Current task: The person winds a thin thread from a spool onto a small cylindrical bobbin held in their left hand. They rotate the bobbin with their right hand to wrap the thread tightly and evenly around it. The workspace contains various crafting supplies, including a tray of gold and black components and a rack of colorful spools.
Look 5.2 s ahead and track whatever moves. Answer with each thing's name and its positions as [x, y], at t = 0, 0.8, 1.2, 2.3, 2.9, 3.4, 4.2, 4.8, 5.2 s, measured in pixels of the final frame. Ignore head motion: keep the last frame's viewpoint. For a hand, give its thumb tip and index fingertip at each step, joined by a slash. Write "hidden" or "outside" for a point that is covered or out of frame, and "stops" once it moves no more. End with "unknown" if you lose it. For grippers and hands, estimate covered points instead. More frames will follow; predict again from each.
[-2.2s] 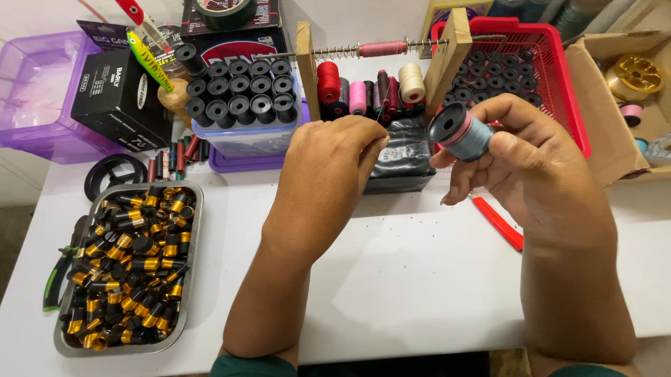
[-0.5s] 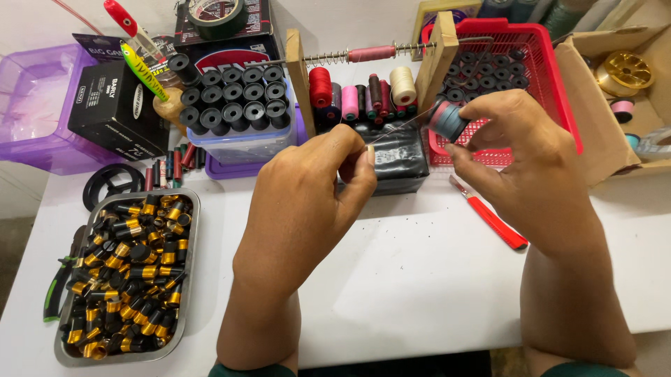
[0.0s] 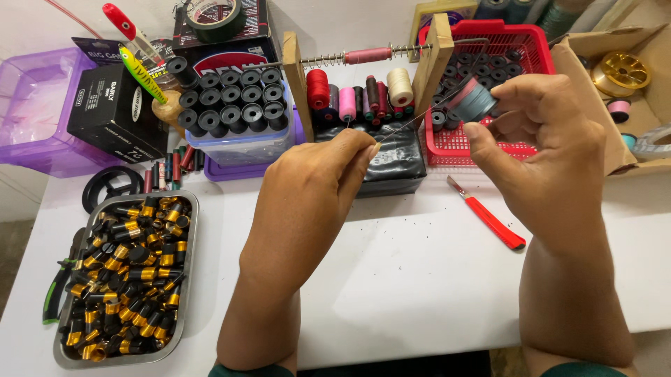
black bobbin with blue and pink thread: [472, 102] [453, 113] [438, 130] [428, 152] [450, 117] [493, 92] [501, 83] [504, 86] [506, 90]
left hand: [372, 152]/[367, 156] [376, 147]/[371, 159] [377, 144]/[372, 154] [350, 129]/[351, 129] [366, 160]/[366, 165] [390, 169]/[389, 173] [401, 170]/[395, 182] [408, 174]/[401, 185] [409, 176]/[405, 183]
right hand: [470, 124]/[500, 99] [474, 125]/[472, 109] [464, 139]/[451, 126] [437, 182]/[442, 150] [457, 145]/[472, 115] [492, 117]/[520, 86] [514, 99]/[517, 66] [509, 93]/[504, 62] [488, 108]/[505, 67]

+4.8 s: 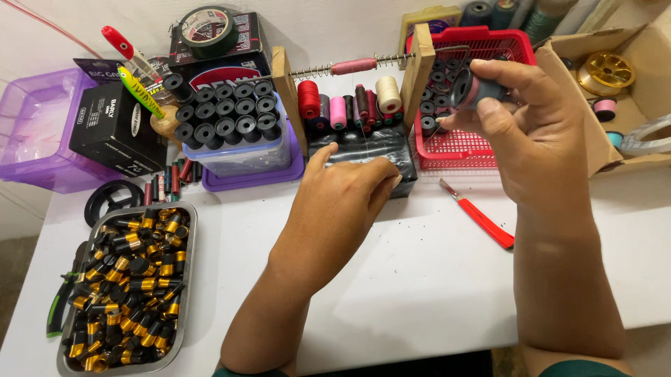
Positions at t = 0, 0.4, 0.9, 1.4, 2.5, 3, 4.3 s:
black bobbin with blue and pink thread: [477, 92] [480, 96] [481, 99] [475, 100] [469, 91] [475, 90] [463, 92]
right hand: [482, 98]/[475, 70] [464, 113]/[477, 74] [473, 110]/[475, 81] [456, 108]/[463, 79] [473, 98]/[464, 70] [462, 109]/[468, 68] [466, 99]/[466, 77]

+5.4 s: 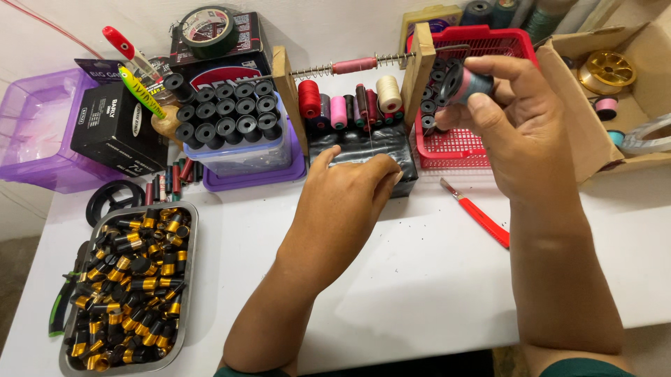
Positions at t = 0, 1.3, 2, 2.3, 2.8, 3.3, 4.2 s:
black bobbin with blue and pink thread: [467, 86] [489, 75] [482, 79] [497, 72] [526, 62] [528, 85] [514, 77]
left hand: [394, 175]/[389, 183] [400, 167]/[393, 171] [425, 203]/[421, 209] [423, 193]/[422, 199] [443, 191]/[439, 185] [431, 201]/[430, 201] [413, 182]/[408, 170]
right hand: [475, 96]/[470, 68] [494, 93]/[504, 58] [480, 101]/[496, 66] [492, 95]/[509, 54] [528, 81]/[547, 42] [531, 113]/[545, 67] [517, 102]/[526, 60]

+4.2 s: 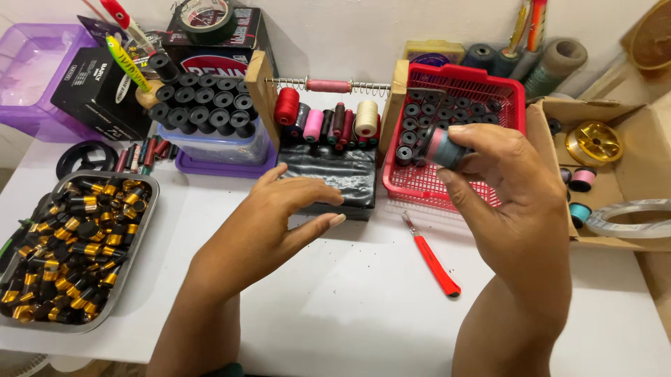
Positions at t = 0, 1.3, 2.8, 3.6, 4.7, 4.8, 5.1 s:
black bobbin with blue and pink thread: [442, 148] [382, 154] [380, 146] [380, 150] [379, 159] [374, 165] [359, 187]
left hand: [337, 221]/[340, 207] [328, 195]/[333, 193] [342, 208]/[347, 206] [338, 200]/[342, 201] [340, 194]/[344, 194] [338, 191]/[342, 192] [327, 180]/[331, 182]
right hand: [442, 172]/[454, 134] [385, 176]/[397, 142] [375, 164]/[385, 129] [369, 168]/[384, 136] [389, 168]/[392, 147] [386, 172]/[389, 152] [371, 198]/[371, 173]

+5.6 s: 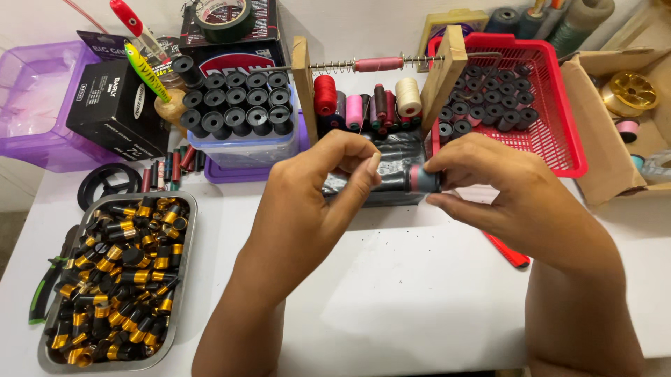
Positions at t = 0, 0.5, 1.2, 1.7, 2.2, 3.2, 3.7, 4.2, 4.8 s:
black bobbin with blue and pink thread: [423, 179] [450, 141] [471, 131] [447, 212] [438, 194] [469, 141] [484, 139] [486, 137] [478, 133]
left hand: [375, 162]/[377, 169] [389, 195]/[390, 195] [397, 191]/[399, 194] [393, 176]/[398, 177] [357, 169]/[359, 160] [385, 202]/[381, 208] [396, 191]/[393, 195] [441, 249]/[443, 238] outside
right hand: [430, 204]/[424, 175] [446, 162]/[461, 134] [482, 149]/[494, 120] [475, 227]/[453, 193] [448, 220]/[448, 191] [466, 168]/[489, 139] [498, 157]/[516, 135] [502, 155]/[516, 130] [491, 151]/[511, 127]

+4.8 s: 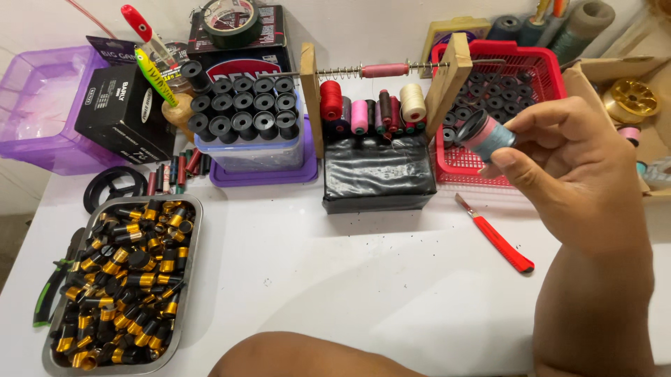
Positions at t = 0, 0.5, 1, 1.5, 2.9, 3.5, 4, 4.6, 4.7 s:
black bobbin with blue and pink thread: [485, 136] [468, 155] [467, 138] [472, 133] [448, 157] [467, 141] [474, 140] [462, 171] [458, 185]
left hand: outside [447, 186]/[435, 127] [439, 173]/[440, 170] [433, 165]/[433, 167] [393, 190]/[391, 186] [409, 203]/[406, 205] [414, 190]/[414, 196] [409, 180]/[410, 180] [401, 173]/[402, 174]
right hand: [498, 154]/[518, 131] [483, 176]/[491, 147] [484, 143]/[488, 129] [496, 134]/[493, 124] [448, 182]/[458, 160] [468, 166]/[482, 128] [485, 160]/[496, 129] [488, 173]/[478, 156] [484, 185]/[471, 168]

